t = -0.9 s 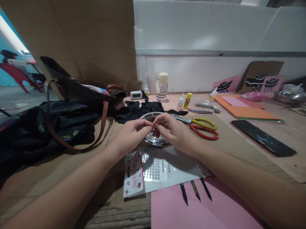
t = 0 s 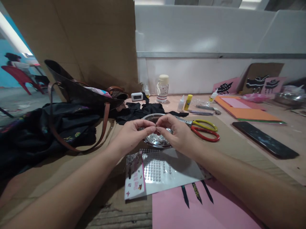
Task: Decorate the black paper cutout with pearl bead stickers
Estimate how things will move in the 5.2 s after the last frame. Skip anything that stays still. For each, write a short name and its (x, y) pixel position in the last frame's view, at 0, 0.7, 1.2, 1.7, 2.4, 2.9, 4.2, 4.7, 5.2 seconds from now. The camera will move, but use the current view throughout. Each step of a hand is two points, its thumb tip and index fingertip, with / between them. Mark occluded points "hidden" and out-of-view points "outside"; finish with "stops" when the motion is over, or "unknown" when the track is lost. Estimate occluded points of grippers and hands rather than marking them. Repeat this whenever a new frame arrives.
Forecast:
left hand: (157, 128)/(156, 128) (156, 127)/(154, 131) (157, 128)/(155, 130) (158, 129)/(156, 131) (159, 128)/(158, 127) (156, 127)/(156, 127) (152, 125)/(152, 125) (152, 128)/(155, 128) (154, 131)/(155, 132)
right hand: (156, 128)/(158, 127) (157, 130)/(156, 129) (158, 129)/(156, 128) (160, 130)/(156, 129) (159, 125)/(157, 126) (158, 126)/(158, 126) (165, 133)/(163, 132) (174, 160)/(173, 161) (172, 162)/(170, 163)

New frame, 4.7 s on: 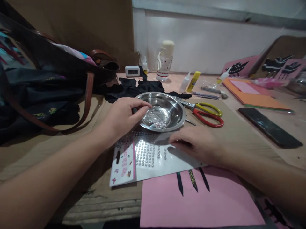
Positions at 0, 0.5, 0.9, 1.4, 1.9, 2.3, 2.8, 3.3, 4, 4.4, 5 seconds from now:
left hand: (147, 108)/(151, 109) (150, 112)/(151, 113) (149, 112)/(151, 113) (149, 112)/(151, 113) (150, 112)/(152, 114) (149, 113)/(151, 115) (140, 99)/(147, 99) (142, 103)/(139, 106) (123, 90)/(118, 96) (97, 74)/(100, 89) (117, 97)/(112, 101)
right hand: (171, 145)/(169, 146) (168, 147)/(165, 148) (171, 148)/(165, 150) (173, 152)/(168, 151) (171, 150)/(168, 150) (171, 152)/(164, 151) (172, 152)/(173, 154) (179, 147)/(176, 155) (185, 147)/(176, 147) (189, 127)/(181, 125) (163, 122)/(158, 123)

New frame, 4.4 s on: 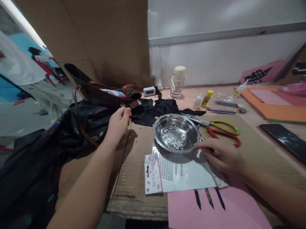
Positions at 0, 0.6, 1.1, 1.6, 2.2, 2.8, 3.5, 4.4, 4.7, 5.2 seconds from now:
round steel bowl: (176, 134) (176, 134) (176, 134) (176, 134) (176, 134) (174, 129) (179, 131) (179, 140) stops
small cluster of pearl bead stickers: hidden hidden hidden hidden (179, 138) (179, 138) (179, 142) (179, 132) (175, 121) (177, 126)
left hand: (130, 109)/(130, 117) (141, 121)/(137, 124) (145, 122)/(144, 124) (138, 121)/(139, 118) (140, 122)/(142, 115) (156, 125)/(148, 132) (162, 132)/(156, 139) (159, 119)/(152, 127) (176, 120)/(173, 121) (179, 128)/(177, 133)
right hand: (203, 149)/(196, 148) (180, 145)/(175, 144) (181, 150)/(176, 151) (184, 146)/(180, 149) (188, 139)/(185, 138) (185, 138)/(182, 139) (182, 144)/(181, 143) (179, 132)/(177, 133) (176, 124)/(176, 125) (176, 128)/(176, 129)

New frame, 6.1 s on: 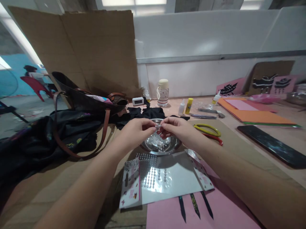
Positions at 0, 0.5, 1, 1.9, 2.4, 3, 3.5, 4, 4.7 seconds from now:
left hand: (155, 129)/(158, 130) (158, 128)/(159, 131) (157, 127)/(160, 129) (157, 131)/(156, 133) (150, 129)/(158, 127) (157, 128)/(152, 129) (155, 128)/(157, 124) (153, 124)/(157, 125) (151, 123)/(151, 120)

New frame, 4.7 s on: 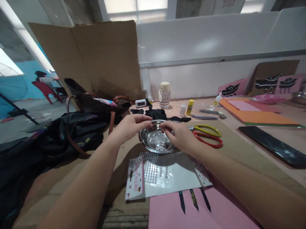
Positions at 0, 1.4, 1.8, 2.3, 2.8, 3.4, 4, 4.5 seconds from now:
left hand: (153, 123)/(153, 121) (129, 132)/(130, 135) (128, 132)/(130, 130) (131, 132)/(129, 131) (130, 128)/(130, 132) (128, 130)/(132, 129) (131, 133)/(132, 132) (131, 135)/(129, 134)

